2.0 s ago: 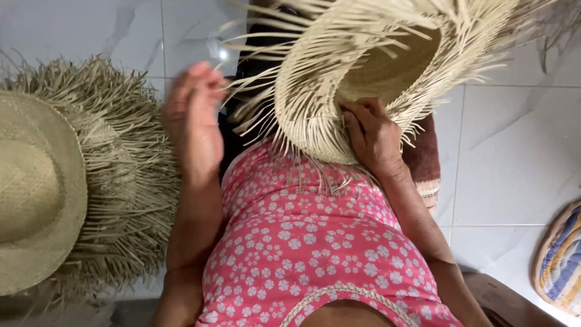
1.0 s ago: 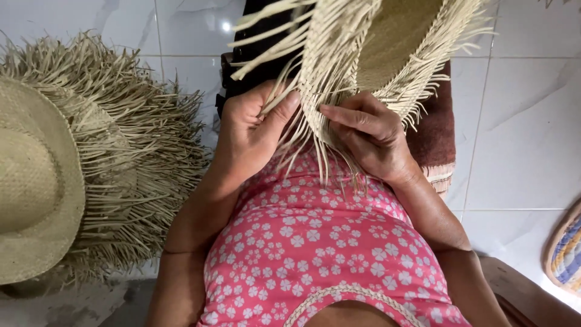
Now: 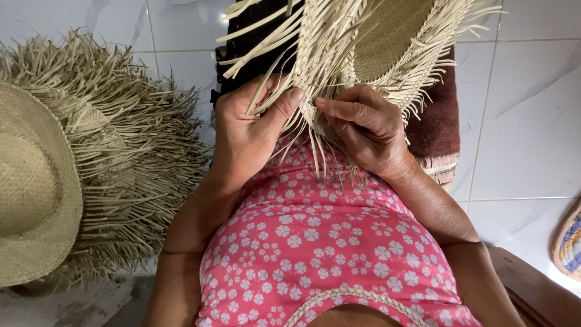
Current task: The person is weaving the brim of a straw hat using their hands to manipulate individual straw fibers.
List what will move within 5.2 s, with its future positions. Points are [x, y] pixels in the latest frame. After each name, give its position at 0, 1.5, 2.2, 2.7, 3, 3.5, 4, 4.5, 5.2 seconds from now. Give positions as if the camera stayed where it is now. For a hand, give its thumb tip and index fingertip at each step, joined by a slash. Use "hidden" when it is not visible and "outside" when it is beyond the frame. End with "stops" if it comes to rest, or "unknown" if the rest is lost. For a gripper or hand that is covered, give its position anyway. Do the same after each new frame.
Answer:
unfinished straw hat with fringed brim: [377, 47] [381, 51] [405, 36] [403, 30] stops
left hand: [304, 92]/[303, 86] [295, 108]/[311, 99] [312, 108]/[332, 115] [308, 107]/[320, 98] [313, 140]/[320, 136] [304, 105]/[305, 100] [300, 101]/[304, 92] [312, 92]/[302, 86] [319, 93]/[313, 92]
right hand: [330, 114]/[320, 104] [327, 116]/[324, 109] [333, 115]/[338, 110] [329, 115]/[335, 112] [329, 111]/[334, 106] [326, 115]/[331, 108] [324, 114]/[330, 107] [324, 110]/[323, 100] [324, 106]/[316, 91]

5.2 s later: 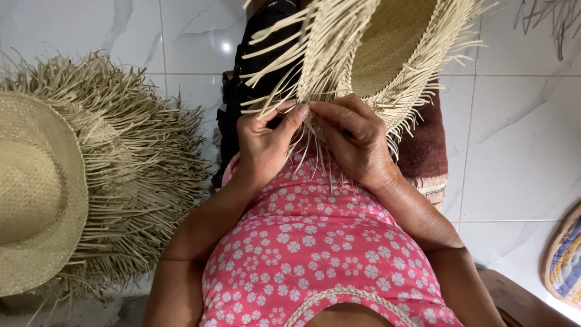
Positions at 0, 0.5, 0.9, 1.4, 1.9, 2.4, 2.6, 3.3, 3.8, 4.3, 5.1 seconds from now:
unfinished straw hat with fringed brim: [383, 53] [379, 53] [376, 55] [408, 60] [397, 53] [395, 53] [394, 52] [397, 51] [403, 55] [336, 52] [340, 33]
small metal weaving needle: hidden hidden [387, 80] [394, 102] [355, 104] [310, 107] [313, 111] hidden hidden hidden hidden
left hand: [312, 108]/[307, 107] [297, 104]/[292, 101] [283, 96]/[285, 92] [290, 108]/[298, 95] [293, 112]/[301, 94] [308, 100]/[304, 92] [307, 103]/[303, 94] [306, 116]/[312, 107] [307, 114]/[317, 107] [307, 106]/[320, 95] [291, 105]/[283, 78]
right hand: [318, 120]/[310, 106] [343, 122]/[321, 101] [388, 99]/[389, 69] [395, 113]/[389, 86] [332, 123]/[321, 108] [328, 123]/[316, 110] [327, 125]/[317, 112] [330, 124]/[325, 116] [337, 123]/[330, 115] [329, 117]/[331, 109] [298, 112]/[299, 104]

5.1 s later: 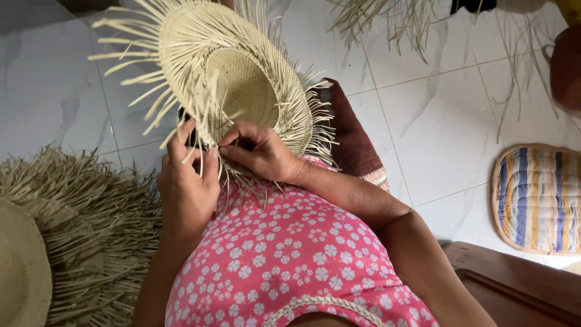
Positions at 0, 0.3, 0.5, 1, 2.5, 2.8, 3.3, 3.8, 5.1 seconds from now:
unfinished straw hat with fringed brim: [236, 84] [236, 83] [237, 81] [235, 81] [222, 104] [219, 103] [220, 102] [218, 103] [212, 106]
left hand: [214, 148]/[198, 129] [238, 192]/[240, 174] [260, 245]/[267, 226] [188, 146]/[203, 137] [205, 166]/[203, 163] [202, 165]/[199, 160] [200, 163]/[198, 158] [201, 164]/[197, 160] [201, 167]/[203, 164]
right hand: [225, 153]/[224, 146] [224, 151]/[223, 146] [227, 153]/[224, 150] [224, 155]/[221, 149] [223, 165]/[221, 159] [218, 163]/[213, 157] [220, 162]/[215, 157] [218, 167]/[212, 162] [227, 164]/[204, 162]

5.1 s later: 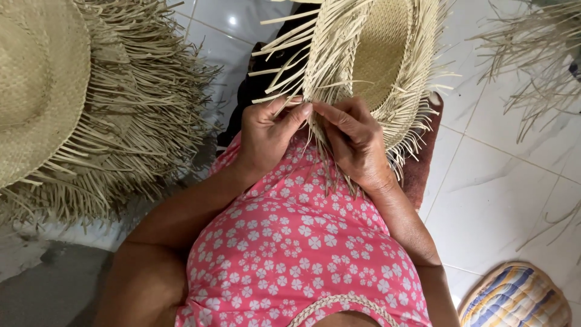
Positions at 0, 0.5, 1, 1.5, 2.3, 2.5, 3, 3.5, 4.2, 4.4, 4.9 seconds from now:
unfinished straw hat with fringed brim: [372, 56] [372, 58] [373, 59] [370, 58] [388, 62] [388, 54] [387, 54] [391, 54] [395, 53] [397, 52] [402, 57]
left hand: [313, 109]/[311, 106] [301, 117]/[303, 116] [315, 100]/[308, 107] [303, 100]/[294, 120] [307, 67]/[305, 70] [311, 83]/[325, 64] [315, 75]/[324, 67] [320, 73]/[321, 64] [317, 85]/[330, 79] [317, 86]/[333, 78] [323, 98]/[339, 92]
right hand: [329, 120]/[315, 104] [348, 122]/[330, 104] [348, 125]/[329, 106] [345, 132]/[327, 113] [364, 131]/[359, 107] [384, 122]/[392, 96] [325, 115]/[323, 92] [326, 113]/[326, 91] [332, 111]/[331, 93] [330, 113]/[332, 92] [331, 112]/[337, 103]

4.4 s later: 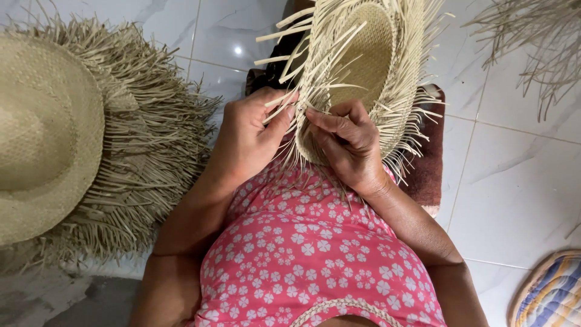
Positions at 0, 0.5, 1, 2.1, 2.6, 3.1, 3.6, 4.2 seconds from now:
left hand: [291, 109]/[303, 99] [298, 119]/[311, 111] [265, 263]/[316, 260] [301, 133]/[304, 126] [297, 111]/[297, 105] stops
right hand: [313, 129]/[309, 110] [313, 128]/[316, 120] [315, 130]/[318, 125] [312, 127]/[315, 118] stops

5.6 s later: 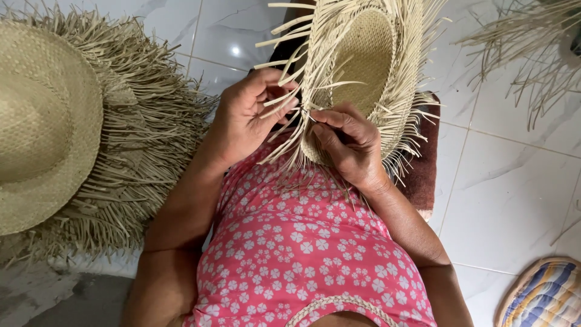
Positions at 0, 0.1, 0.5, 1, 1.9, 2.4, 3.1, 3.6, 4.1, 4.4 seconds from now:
left hand: [290, 100]/[290, 82] [283, 96]/[281, 82] [302, 121]/[296, 116] [292, 112]/[289, 104] [287, 92]/[286, 108] [290, 100]/[285, 113] [293, 103]/[292, 98] [297, 107]/[300, 100] [304, 110]/[306, 102] [293, 117]/[305, 106]
right hand: [316, 128]/[314, 114] [319, 128]/[315, 111] [323, 129]/[308, 110] [334, 139]/[313, 120] [332, 140]/[310, 123] [333, 140]/[310, 122] [341, 134]/[332, 119] [320, 134]/[310, 122] stops

